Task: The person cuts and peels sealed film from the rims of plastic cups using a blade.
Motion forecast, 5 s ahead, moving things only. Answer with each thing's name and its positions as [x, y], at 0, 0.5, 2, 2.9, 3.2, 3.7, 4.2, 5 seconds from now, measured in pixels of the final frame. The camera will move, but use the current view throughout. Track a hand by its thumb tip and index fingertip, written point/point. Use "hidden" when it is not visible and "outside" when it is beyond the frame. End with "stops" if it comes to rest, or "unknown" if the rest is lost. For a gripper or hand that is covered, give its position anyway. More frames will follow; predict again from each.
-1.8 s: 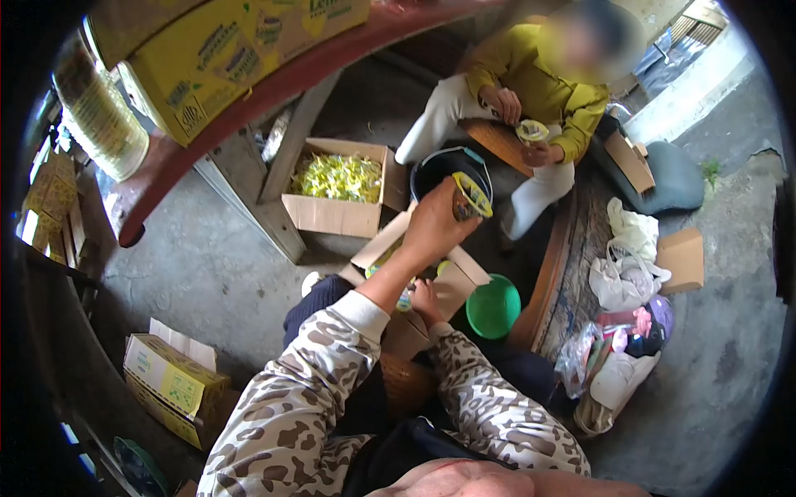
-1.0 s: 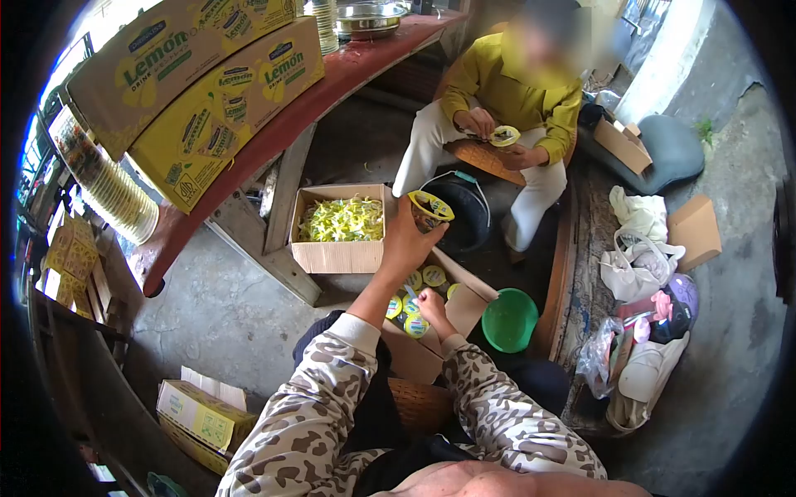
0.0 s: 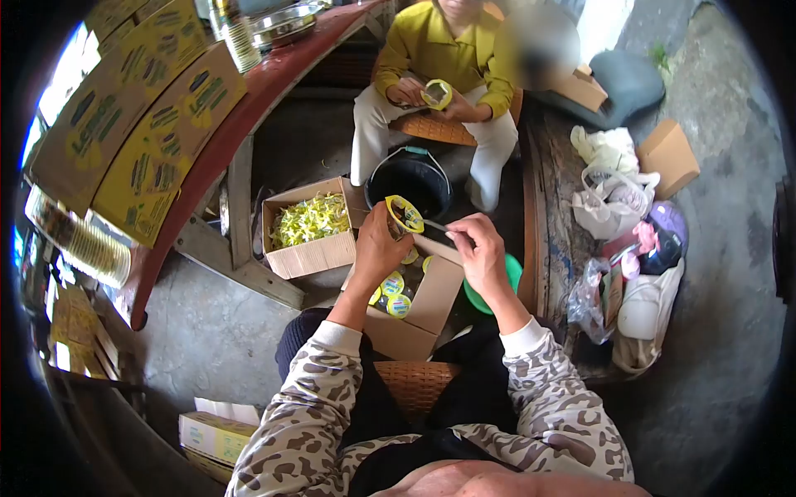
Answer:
clear plastic cup with yellow rim: [400, 217] [415, 230] [404, 243] [404, 244] [404, 252] [406, 242] stops
flat metal blade: [438, 226] [447, 232] [425, 253] [432, 246] [422, 255] [424, 243] [425, 251] [441, 239]
left hand: [409, 235]/[393, 210] [420, 245]/[410, 222] [409, 260]/[399, 235] [420, 262]/[411, 237] [420, 274]/[417, 254] [417, 261]/[409, 232] [428, 275]/[420, 252] [415, 264]/[410, 233]
right hand: [454, 234]/[454, 229] [454, 248]/[453, 243] [440, 264]/[442, 260] [449, 256]/[448, 252] [443, 264]/[442, 259] [450, 253]/[447, 250] [442, 262]/[441, 259] [453, 250]/[452, 250]

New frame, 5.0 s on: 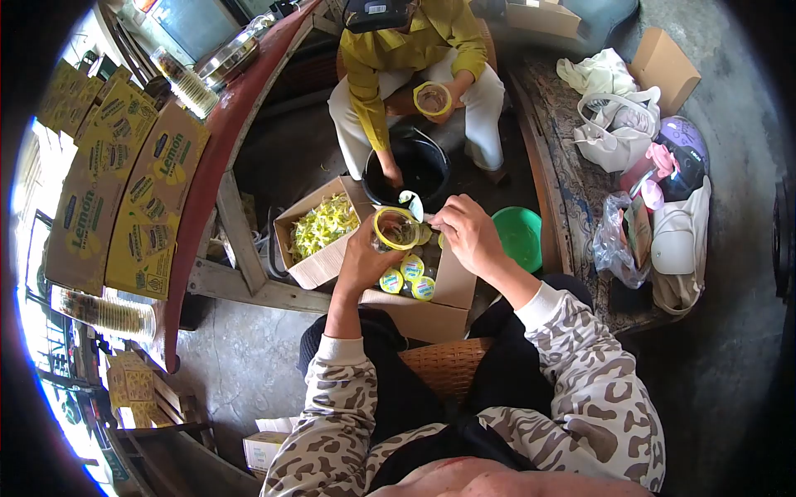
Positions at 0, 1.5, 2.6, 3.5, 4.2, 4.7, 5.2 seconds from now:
clear plastic cup with yellow rim: [394, 231] [397, 237] [412, 251] [391, 244] [334, 215] [316, 204] [337, 190]
flat metal blade: [425, 217] [418, 225] [417, 226] [436, 222] [444, 216] [439, 221] [438, 220]
left hand: [407, 249]/[394, 219] [415, 257]/[411, 228] [427, 277]/[429, 252] [398, 256]/[407, 231] [346, 219]/[336, 214] [325, 206]/[296, 191] [352, 199]/[332, 179]
right hand: [442, 226]/[439, 226] [436, 227]/[432, 224] [434, 229]/[436, 224] [442, 231]/[442, 225] [457, 220]/[457, 215] stops

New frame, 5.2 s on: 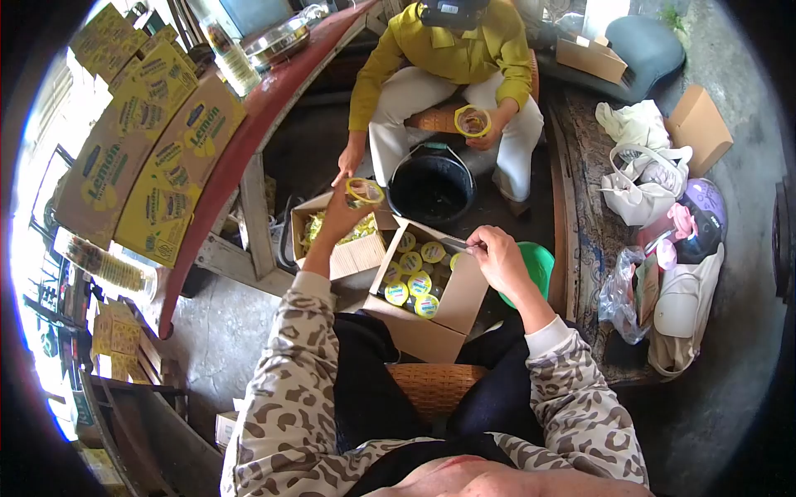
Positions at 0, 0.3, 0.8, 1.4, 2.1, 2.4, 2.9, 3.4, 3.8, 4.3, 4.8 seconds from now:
clear plastic cup with yellow rim: [362, 195] [400, 227] [423, 244] [417, 243] [427, 249] [421, 245] [425, 249] [416, 242] [422, 246] stops
flat metal blade: [456, 245] [466, 224] [453, 229] [444, 242] [444, 236] [445, 243] [448, 240] [443, 243] [445, 241] [446, 231] [449, 227]
left hand: [375, 207]/[359, 183] [414, 245]/[402, 211] [441, 263]/[417, 216] [436, 254]/[407, 224] [443, 257]/[414, 232] [436, 256]/[410, 227] [437, 264]/[416, 227] [430, 256]/[403, 221] [433, 262]/[411, 228] [440, 269]/[416, 225] [443, 265]/[420, 224]
right hand: [473, 248]/[474, 245] [480, 236]/[484, 230] [473, 237]/[469, 230] [455, 253]/[456, 247] [453, 256]/[452, 247] [454, 250]/[455, 249] [458, 250]/[458, 245] [456, 252]/[459, 250] [457, 251]/[456, 248] [458, 247]/[458, 240] [460, 244]/[463, 239]

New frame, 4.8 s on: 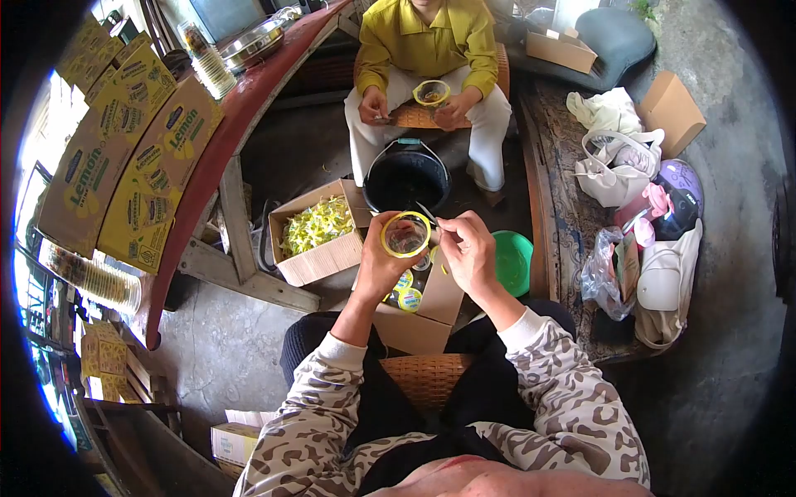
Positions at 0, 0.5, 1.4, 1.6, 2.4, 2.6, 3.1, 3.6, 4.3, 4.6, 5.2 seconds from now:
clear plastic cup with yellow rim: [407, 236] [410, 238] [407, 237] [407, 237] [406, 243] [407, 246] [392, 242] [384, 233] [395, 242] stops
left hand: [426, 252]/[400, 214] [430, 256]/[406, 216] [422, 255]/[399, 215] [422, 256]/[401, 215] [421, 259]/[402, 221] [421, 264]/[402, 224] [410, 257]/[383, 220] [403, 247]/[379, 220] [411, 249]/[399, 227] [411, 253]/[403, 232] [412, 245]/[397, 227]

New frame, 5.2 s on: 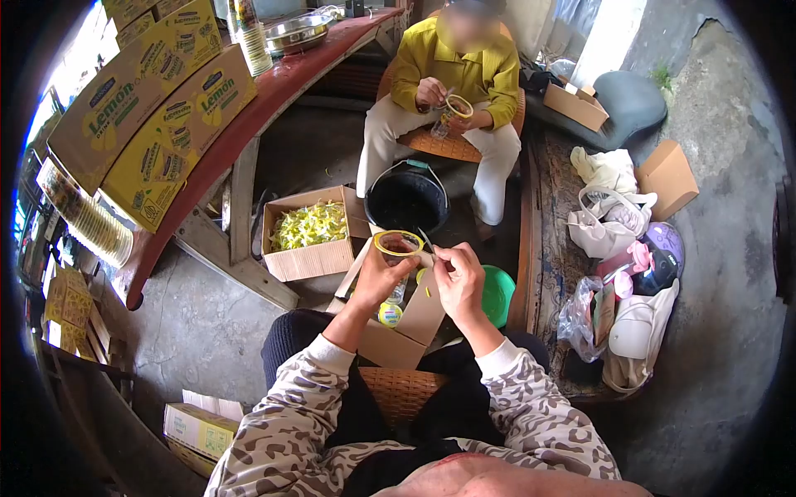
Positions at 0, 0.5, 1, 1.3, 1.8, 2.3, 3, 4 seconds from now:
clear plastic cup with yellow rim: [397, 255] [398, 255] [395, 246] [398, 254] [411, 266] [400, 258] [406, 262] [408, 253]
left hand: [416, 260]/[404, 241] [417, 261]/[406, 241] [410, 259]/[399, 231] [411, 261]/[405, 238] [425, 276]/[424, 252] [402, 260]/[404, 231] [416, 251]/[412, 241] [421, 256]/[404, 233]

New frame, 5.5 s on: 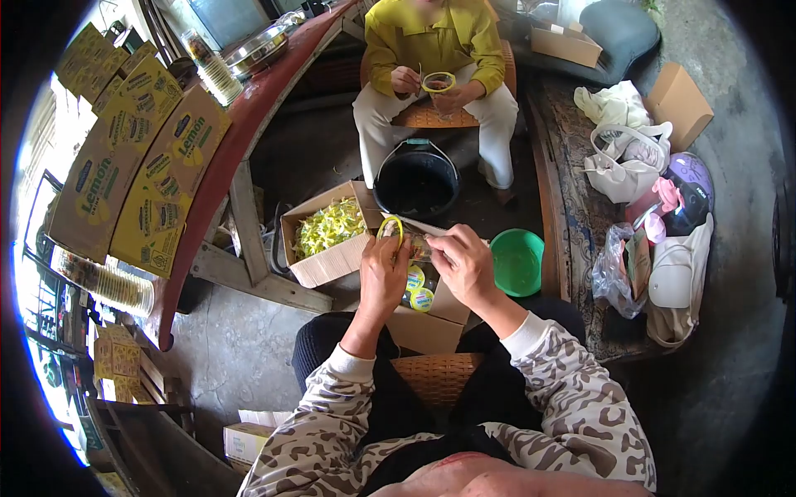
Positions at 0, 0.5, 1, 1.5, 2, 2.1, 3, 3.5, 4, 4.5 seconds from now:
left hand: [407, 243]/[404, 239] [416, 250]/[416, 253] [417, 249]/[414, 250] [414, 247]/[412, 251] [413, 250]/[411, 253] [413, 250]/[410, 253] [409, 245]/[406, 247] [418, 250]/[417, 249] [420, 248]/[417, 241] [409, 242]/[407, 243]

